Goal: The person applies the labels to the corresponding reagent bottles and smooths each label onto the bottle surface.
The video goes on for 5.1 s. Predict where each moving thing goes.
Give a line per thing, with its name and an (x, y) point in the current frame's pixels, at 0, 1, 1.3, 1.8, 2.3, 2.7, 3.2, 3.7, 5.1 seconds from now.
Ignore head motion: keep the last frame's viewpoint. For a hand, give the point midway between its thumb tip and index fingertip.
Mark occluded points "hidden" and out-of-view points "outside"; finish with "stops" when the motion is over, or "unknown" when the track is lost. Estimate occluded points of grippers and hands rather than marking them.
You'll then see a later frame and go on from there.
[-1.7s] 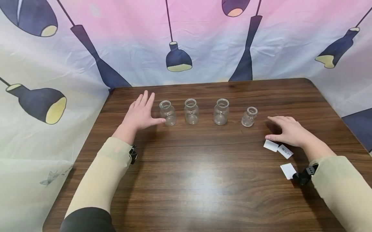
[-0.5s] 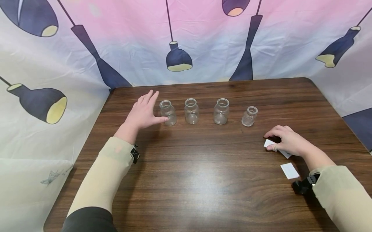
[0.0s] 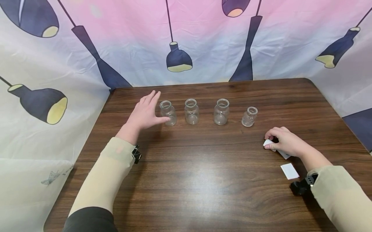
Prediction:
white adhesive label: (269, 144) (263, 142) (260, 137) (254, 133) (248, 131) (246, 132) (243, 131) (237, 130) (227, 132)
white adhesive label: (284, 154) (276, 151) (270, 147) (260, 143) (254, 141) (251, 142) (247, 142) (241, 141) (230, 144)
left hand: (159, 105) (168, 106) (172, 107) (179, 111) (185, 114) (192, 118) (203, 123) (215, 126) (219, 128)
right hand: (262, 144) (259, 137) (256, 131) (251, 127) (246, 125) (244, 126) (240, 126) (235, 124) (226, 129)

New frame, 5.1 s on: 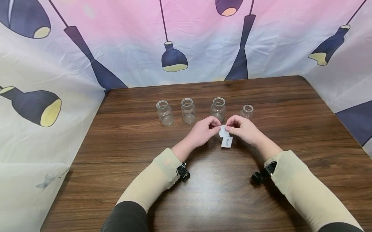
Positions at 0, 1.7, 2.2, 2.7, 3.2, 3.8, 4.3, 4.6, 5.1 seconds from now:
white adhesive label: (224, 131) (217, 127) (216, 127) (215, 127) (215, 127) (218, 128) stops
white adhesive label: (227, 142) (238, 142) (247, 144) (247, 149) stops
left hand: (216, 127) (208, 123) stops
right hand: (222, 127) (234, 138) (245, 140) (240, 132) (224, 126) (217, 128) (216, 129) stops

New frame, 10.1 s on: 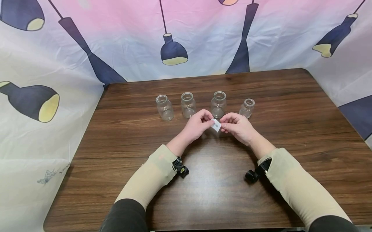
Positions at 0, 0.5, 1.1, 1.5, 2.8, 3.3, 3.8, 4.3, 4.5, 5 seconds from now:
white adhesive label: (216, 125) (217, 124) (220, 121) (219, 122) (217, 122) (215, 123) (212, 123) (209, 122) stops
white label backing paper: hidden hidden hidden hidden hidden (219, 124) (222, 124) (226, 123) (228, 126) (226, 136)
left hand: (209, 121) (208, 118) (215, 123) (213, 123) (207, 123) (204, 123) (200, 123) (197, 122) stops
right hand: (217, 123) (219, 122) (217, 121) (217, 122) (219, 122) (219, 122) (224, 123) (228, 123) (229, 125) (228, 134)

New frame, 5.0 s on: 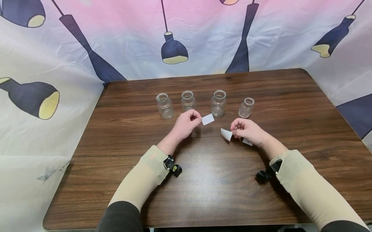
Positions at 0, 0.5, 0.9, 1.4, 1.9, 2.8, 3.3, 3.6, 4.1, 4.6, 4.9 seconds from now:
white adhesive label: (208, 119) (208, 119) (209, 120) (212, 117) (214, 118) (217, 121) (216, 122) (218, 120) (221, 118) stops
left hand: (196, 120) (196, 120) (197, 120) (200, 118) (202, 117) (206, 119) (209, 119) (208, 116) (213, 119) stops
right hand: (228, 132) (224, 135) (223, 133) (224, 122) (220, 118) (212, 122) (211, 123) (212, 121) (215, 118) (216, 119) (220, 116)

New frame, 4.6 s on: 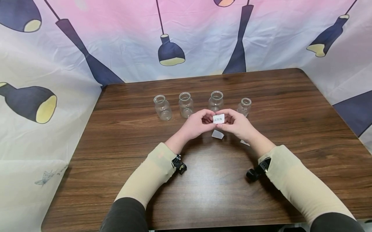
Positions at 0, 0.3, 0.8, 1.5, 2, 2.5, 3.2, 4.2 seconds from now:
white adhesive label: (219, 119) (218, 117) (222, 119) (232, 117) (237, 116) (241, 115) (243, 115) (244, 114)
left hand: (211, 121) (211, 119) (213, 119) (222, 116) (228, 115) (231, 115) stops
right hand: (213, 120) (218, 116) (223, 117) (233, 116) (238, 115) (242, 114) (245, 114) (246, 112)

